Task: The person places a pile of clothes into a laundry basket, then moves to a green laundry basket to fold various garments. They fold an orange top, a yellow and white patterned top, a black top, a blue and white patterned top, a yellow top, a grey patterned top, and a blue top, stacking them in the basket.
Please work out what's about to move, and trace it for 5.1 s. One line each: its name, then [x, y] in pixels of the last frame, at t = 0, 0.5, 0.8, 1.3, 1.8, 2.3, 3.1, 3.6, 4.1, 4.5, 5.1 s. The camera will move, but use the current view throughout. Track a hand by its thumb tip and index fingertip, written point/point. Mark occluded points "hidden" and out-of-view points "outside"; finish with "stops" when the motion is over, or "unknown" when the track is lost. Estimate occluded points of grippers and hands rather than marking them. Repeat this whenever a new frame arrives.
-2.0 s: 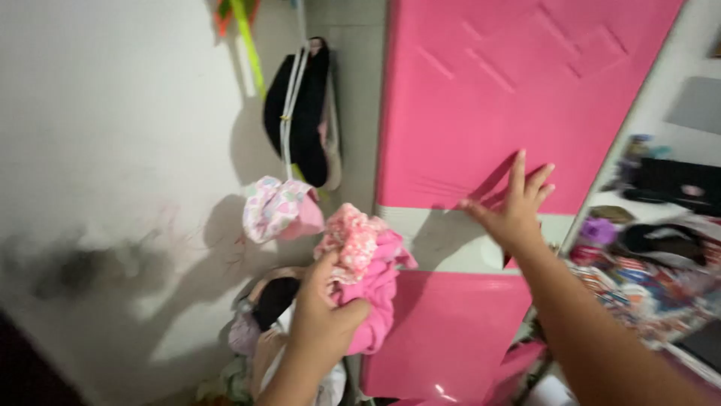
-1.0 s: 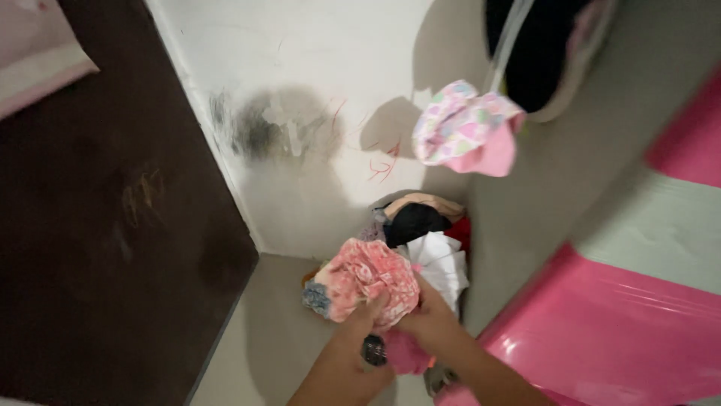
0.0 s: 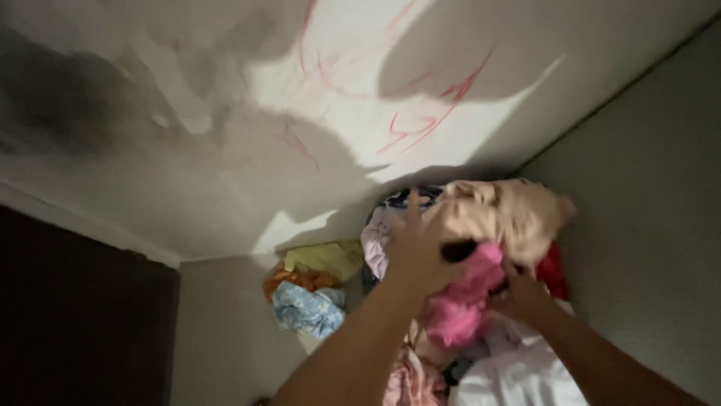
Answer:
bright pink garment: [466, 298] [439, 358] stops
coral and white patterned garment: [412, 381] [412, 381] [412, 381] [412, 381] [514, 306] [462, 295] hidden hidden hidden hidden hidden
beige garment: [504, 217] [477, 299] [474, 282] [467, 303] [402, 299] stops
white garment: [518, 370] [518, 370] [518, 370] [518, 370] [517, 374] [508, 383] stops
bunch of orange, blue and yellow clothes: [311, 289] [311, 289] [311, 289] [311, 289] [311, 289] [311, 289] [299, 288] [379, 260] [514, 261] [474, 265] [470, 261]
left hand: [463, 273]/[450, 201] [435, 291]/[432, 263] [447, 289]/[434, 240] [441, 345]/[445, 293] [487, 306]/[498, 288] [352, 324]/[343, 287] [285, 321]/[269, 282] [369, 299]/[342, 238] [469, 297]/[466, 237] [466, 345]/[468, 287] [476, 322]/[469, 285]
right hand: [485, 311]/[504, 258] [482, 317]/[503, 288] [482, 292]/[499, 267] [461, 281]/[473, 245] [568, 319]/[586, 299] [388, 297]/[421, 259] [303, 305]/[301, 276] [382, 288]/[396, 248] [524, 291]/[575, 238] [463, 335]/[477, 269] [478, 328]/[472, 293]

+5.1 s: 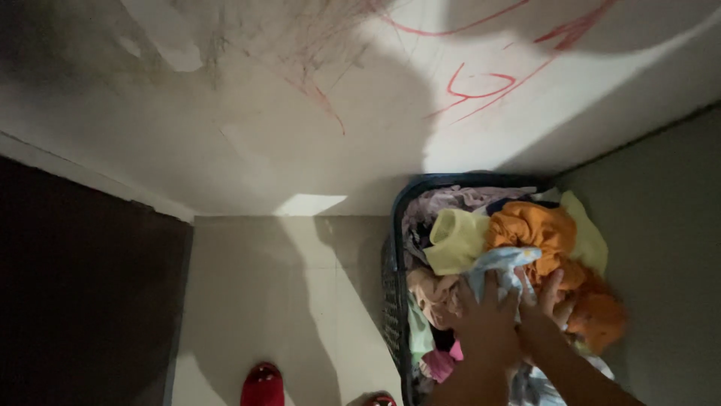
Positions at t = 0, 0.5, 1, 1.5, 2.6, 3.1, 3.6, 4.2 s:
bunch of orange, blue and yellow clothes: [518, 259] [518, 263] [534, 278] [534, 278] [534, 278] [534, 278] [534, 278] hidden
left hand: [518, 336]/[515, 291] [499, 332]/[506, 294] outside/[519, 325] outside unknown
right hand: [516, 339]/[513, 296] [498, 332]/[512, 274] [480, 401]/[587, 361] outside unknown

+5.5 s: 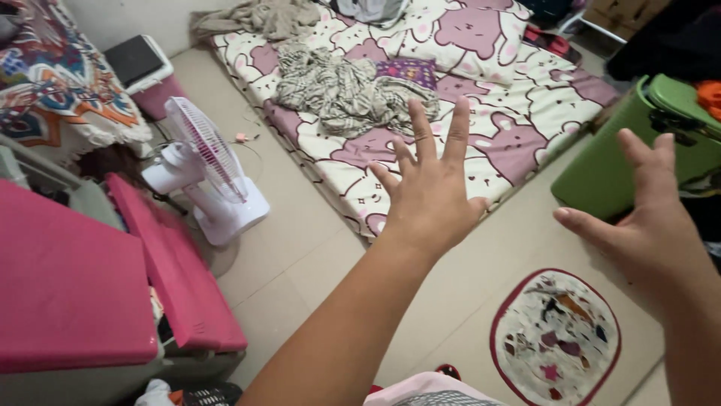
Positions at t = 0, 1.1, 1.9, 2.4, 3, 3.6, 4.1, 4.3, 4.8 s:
black garment: [678, 51] [678, 51] [678, 51] [678, 51] outside outside outside outside outside
left hand: [490, 206]/[463, 101] [479, 208]/[479, 138] [617, 143]/[627, 104] outside outside outside outside outside outside
right hand: [561, 219]/[632, 137] [597, 267]/[660, 229] outside outside outside outside outside outside outside

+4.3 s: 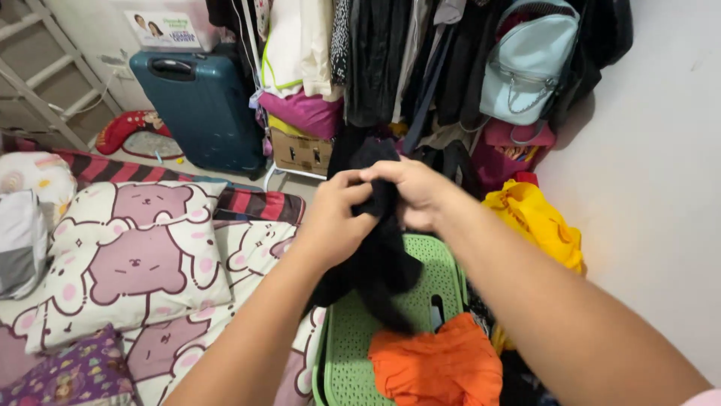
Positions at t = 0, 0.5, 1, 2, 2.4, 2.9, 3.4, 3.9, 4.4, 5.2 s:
black garment: [370, 242] [424, 266] [397, 284] [390, 305] stops
orange top: [435, 365] [435, 365] [435, 365] [414, 253] [412, 251] [406, 274] [372, 268] [354, 221] [359, 286] [258, 247]
left hand: [378, 210]/[383, 184] [414, 284]/[407, 255] [356, 269]/[349, 241] [370, 219]/[379, 191] [313, 184]/[300, 165] [374, 285]/[375, 257] [363, 201]/[376, 207] [238, 91]/[269, 77] [329, 197]/[339, 166] [57, 159]/[90, 148]
right hand: [367, 171]/[361, 169] [511, 266]/[500, 237] [412, 308]/[414, 292] [563, 218]/[555, 201] [519, 173]/[508, 164] [466, 234]/[466, 203] [479, 225]/[499, 175] [469, 267]/[468, 256] [388, 241]/[385, 210] [465, 204]/[441, 179]

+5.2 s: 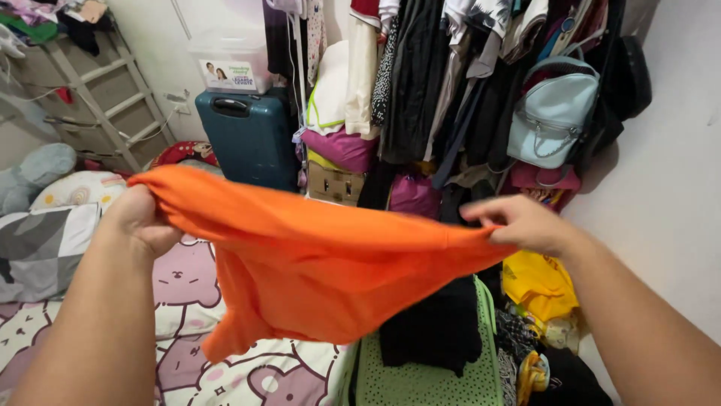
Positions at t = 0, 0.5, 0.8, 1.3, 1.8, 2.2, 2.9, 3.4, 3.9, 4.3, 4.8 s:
orange top: [315, 259] [323, 276] [306, 289] [263, 329] [240, 320] [260, 317] [250, 337] [225, 335] [267, 366] [296, 343] [294, 321]
left hand: [173, 176]/[196, 169] [170, 230]/[185, 224] [162, 225]/[157, 214] [83, 331]/[93, 312] [7, 320]/[27, 308] [25, 322]/[32, 310] outside outside [244, 278]/[259, 260] [292, 255]/[292, 233] [282, 277]/[289, 268]
right hand: [496, 234]/[475, 211] [505, 185]/[483, 189] [465, 241]/[473, 236] [401, 235]/[395, 227] [429, 189]/[419, 177] [436, 201]/[431, 193] [437, 214]/[429, 210] [426, 239]/[416, 232] [342, 281]/[316, 280] [327, 277]/[304, 277] [332, 232]/[317, 225]

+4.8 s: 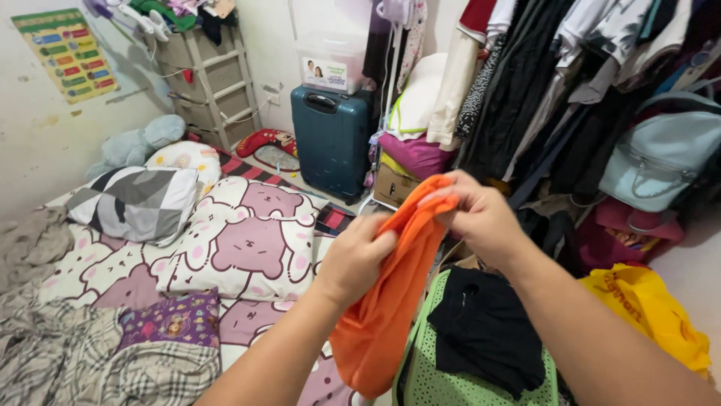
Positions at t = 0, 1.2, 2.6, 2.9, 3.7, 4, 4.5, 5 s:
orange top: [389, 288] [370, 262] [542, 233] [498, 338] [479, 326] [486, 307] [497, 335] [496, 328]
left hand: [384, 246]/[391, 239] [318, 248]/[332, 239] [464, 158]/[471, 160] [425, 349]/[425, 358] [493, 373]/[492, 332] [509, 325]/[507, 301] [495, 363]/[503, 327] [520, 393]/[525, 342]
right hand: [435, 216]/[424, 206] [471, 170]/[449, 160] [692, 225]/[706, 193] outside [538, 380]/[554, 336] [532, 309]/[537, 291] [559, 326]/[545, 339] [530, 385]/[534, 379]

